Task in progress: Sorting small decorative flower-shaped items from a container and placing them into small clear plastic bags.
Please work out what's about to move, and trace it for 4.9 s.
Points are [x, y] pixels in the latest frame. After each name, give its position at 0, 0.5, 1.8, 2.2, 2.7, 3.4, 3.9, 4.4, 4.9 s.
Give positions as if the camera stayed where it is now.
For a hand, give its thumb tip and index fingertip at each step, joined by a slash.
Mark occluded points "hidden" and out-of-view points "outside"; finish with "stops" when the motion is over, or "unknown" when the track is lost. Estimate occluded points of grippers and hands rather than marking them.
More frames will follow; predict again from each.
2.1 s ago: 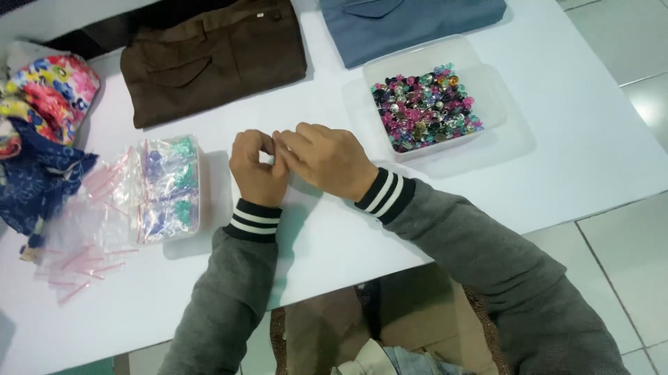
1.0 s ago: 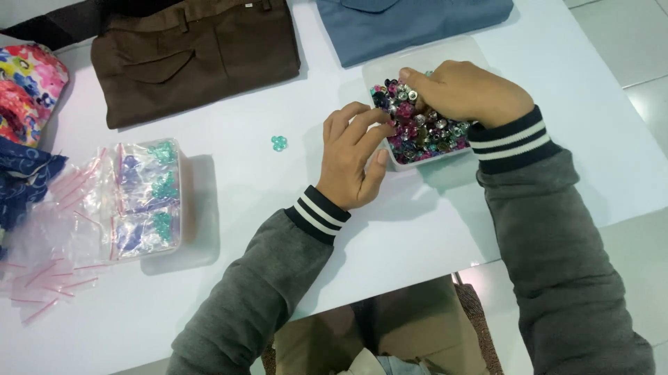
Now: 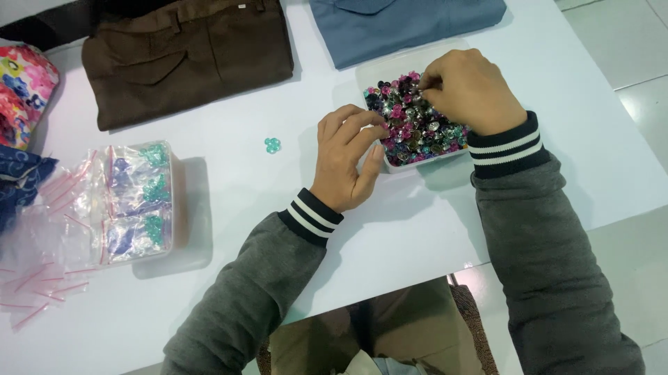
teal flower bead: hidden hidden hidden hidden hidden [410, 102] [397, 87] [347, 130] [293, 165]
teal flower bead: hidden [412, 74] hidden [393, 103] hidden hidden hidden hidden hidden
left hand: [377, 143]/[386, 138] [416, 85]/[416, 85] [385, 102]/[389, 104] [387, 106]/[391, 109] [387, 111]/[393, 107] [389, 112]/[393, 118] [387, 94]/[395, 89] [325, 154]/[329, 139] [277, 172]/[276, 164]
right hand: [429, 89]/[423, 91] [410, 69]/[417, 74] [441, 85]/[415, 86] [447, 87]/[419, 99] [456, 85]/[424, 94] [418, 104]/[421, 107] [403, 92]/[401, 94] [333, 139]/[341, 129] [292, 172]/[290, 165]

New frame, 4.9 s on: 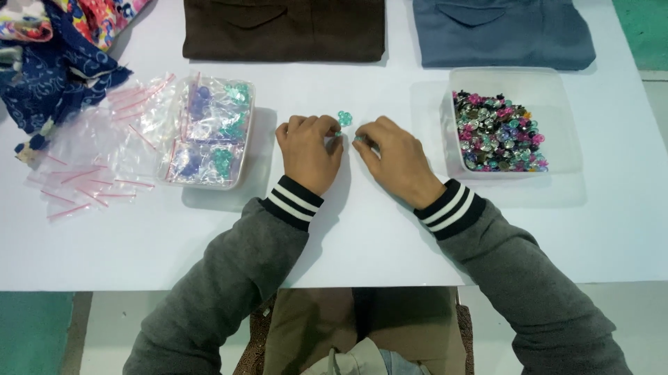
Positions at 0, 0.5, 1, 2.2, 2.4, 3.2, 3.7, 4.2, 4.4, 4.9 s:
left hand: [335, 141]/[337, 133] [336, 138]/[338, 128] [346, 122]/[341, 129] [454, 101]/[491, 89] [450, 100]/[478, 97] [447, 105]/[476, 96] [446, 106]/[474, 100] [447, 106]/[474, 100] [458, 93]/[480, 93] [492, 101]/[498, 88]
right hand: [358, 143]/[357, 136] [357, 135]/[355, 128] [357, 140]/[357, 128] [478, 116]/[480, 100] [463, 128]/[456, 122] [499, 101]/[489, 97] [504, 114]/[499, 114] [499, 119]/[496, 112] [506, 93]/[507, 92] [495, 88]/[489, 107]

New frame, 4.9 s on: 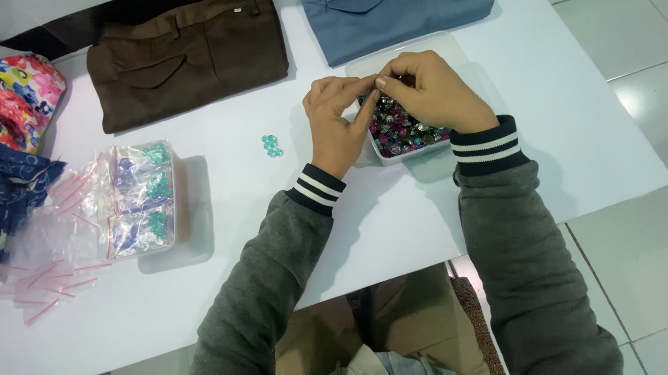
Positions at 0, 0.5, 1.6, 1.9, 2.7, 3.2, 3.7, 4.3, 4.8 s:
teal flower bead: [376, 82] [370, 86] [371, 88] [366, 88] [287, 159] [271, 167] stops
teal flower bead: hidden hidden hidden [376, 76] [305, 149] [278, 162] [285, 170] stops
left hand: [378, 93]/[379, 78] [372, 88]/[374, 83] [373, 91]/[374, 83] [368, 90]/[368, 82] [289, 166]/[284, 157] [272, 172]/[270, 165] [265, 175]/[263, 157] [267, 173]/[263, 151] [266, 169]/[262, 148]
right hand: [377, 79]/[382, 98] [417, 80]/[431, 98] [423, 82]/[413, 86] [376, 77]/[376, 79] [299, 157]/[293, 155] [279, 167]/[275, 163] [288, 168]/[277, 154] [292, 161]/[275, 148] [290, 164]/[275, 148]

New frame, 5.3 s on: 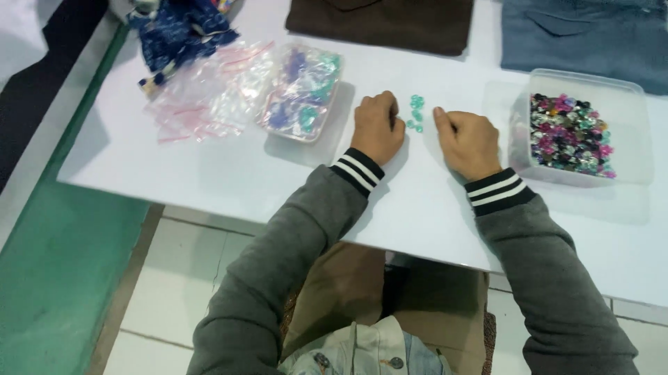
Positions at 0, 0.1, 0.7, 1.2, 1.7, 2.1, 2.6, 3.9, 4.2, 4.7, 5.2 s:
small clear zip bag: hidden hidden hidden hidden [170, 99] [316, 17] [432, 40] [427, 57] [423, 57] [424, 69] [432, 86]
left hand: [394, 120]/[396, 114] [391, 128]/[393, 122] [293, 185]/[296, 179] [192, 123]/[173, 98] [161, 95]/[168, 95] [321, 56]/[326, 61] [429, 70]/[432, 69] [428, 77]/[428, 78] [426, 80]/[422, 58] [425, 82]/[430, 73] [432, 105]/[443, 63]
right hand: [437, 107]/[451, 144] [437, 110]/[451, 150] [398, 167]/[416, 193] [393, 170]/[410, 193] [393, 171]/[409, 193] [422, 133]/[429, 156] [435, 71]/[435, 67] [435, 73]/[430, 76] [442, 72]/[436, 73] [430, 86]/[430, 71] [442, 82]/[432, 90]

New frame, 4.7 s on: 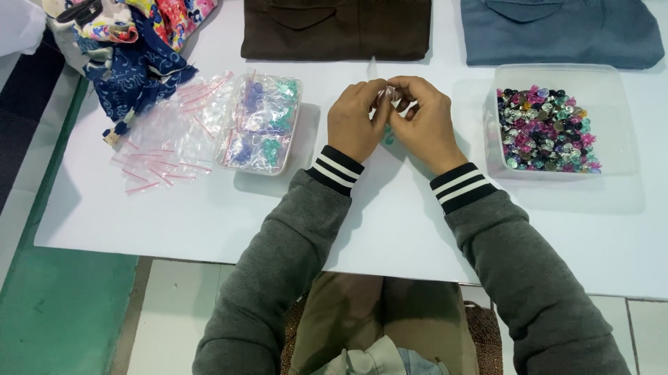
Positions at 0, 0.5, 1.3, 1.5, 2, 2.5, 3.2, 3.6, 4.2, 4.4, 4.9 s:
small clear zip bag: [380, 84] [392, 100] [388, 98] [366, 93] [359, 93] [360, 94] [379, 99] [363, 85] [362, 85] [364, 87] [384, 98]
left hand: [385, 97]/[388, 87] [397, 117]/[398, 76] [395, 106]/[385, 79] [380, 102]/[366, 74] [369, 99]/[356, 76] [372, 98]/[358, 77] [396, 106]/[385, 80] [381, 87]/[364, 61] [381, 88]/[364, 61] [383, 91]/[366, 65] [403, 105]/[388, 74]
right hand: [389, 101]/[386, 86] [401, 95]/[392, 104] [404, 84]/[391, 89] [398, 107]/[386, 93] [399, 116]/[374, 106] [390, 112]/[385, 109] [393, 92]/[389, 79] [402, 101]/[392, 91] [393, 124]/[376, 121] [395, 119]/[384, 114] [406, 87]/[397, 74]

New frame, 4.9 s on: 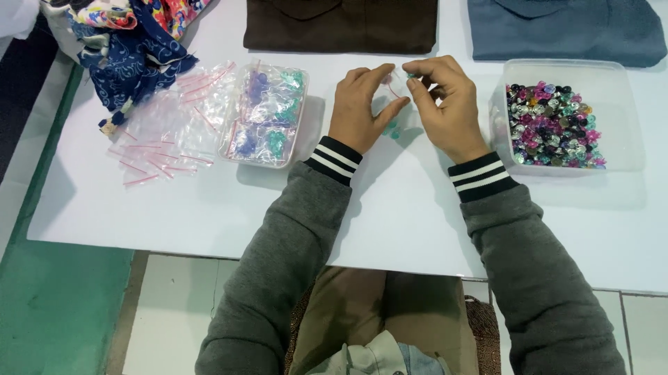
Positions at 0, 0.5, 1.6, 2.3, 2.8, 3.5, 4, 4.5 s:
small clear zip bag: [388, 92] [367, 78] [379, 83] [367, 79] [376, 88] [369, 79] [383, 88] [398, 95]
teal flower bead: [395, 134] [395, 134] [395, 134] [395, 134] hidden hidden [425, 75] hidden
left hand: [407, 99]/[393, 67] [388, 78]/[371, 57] [396, 91]/[379, 63] [390, 80]/[368, 55] [396, 88]/[382, 63] [389, 80]/[370, 56] [404, 91]/[388, 63] [419, 101]/[408, 70]
right hand: [412, 81]/[403, 67] [407, 104]/[400, 91] [417, 89]/[410, 81] [396, 120]/[396, 107] [396, 132]/[388, 134] [375, 140]/[370, 137] [425, 79]/[422, 71] [440, 79]/[424, 60]

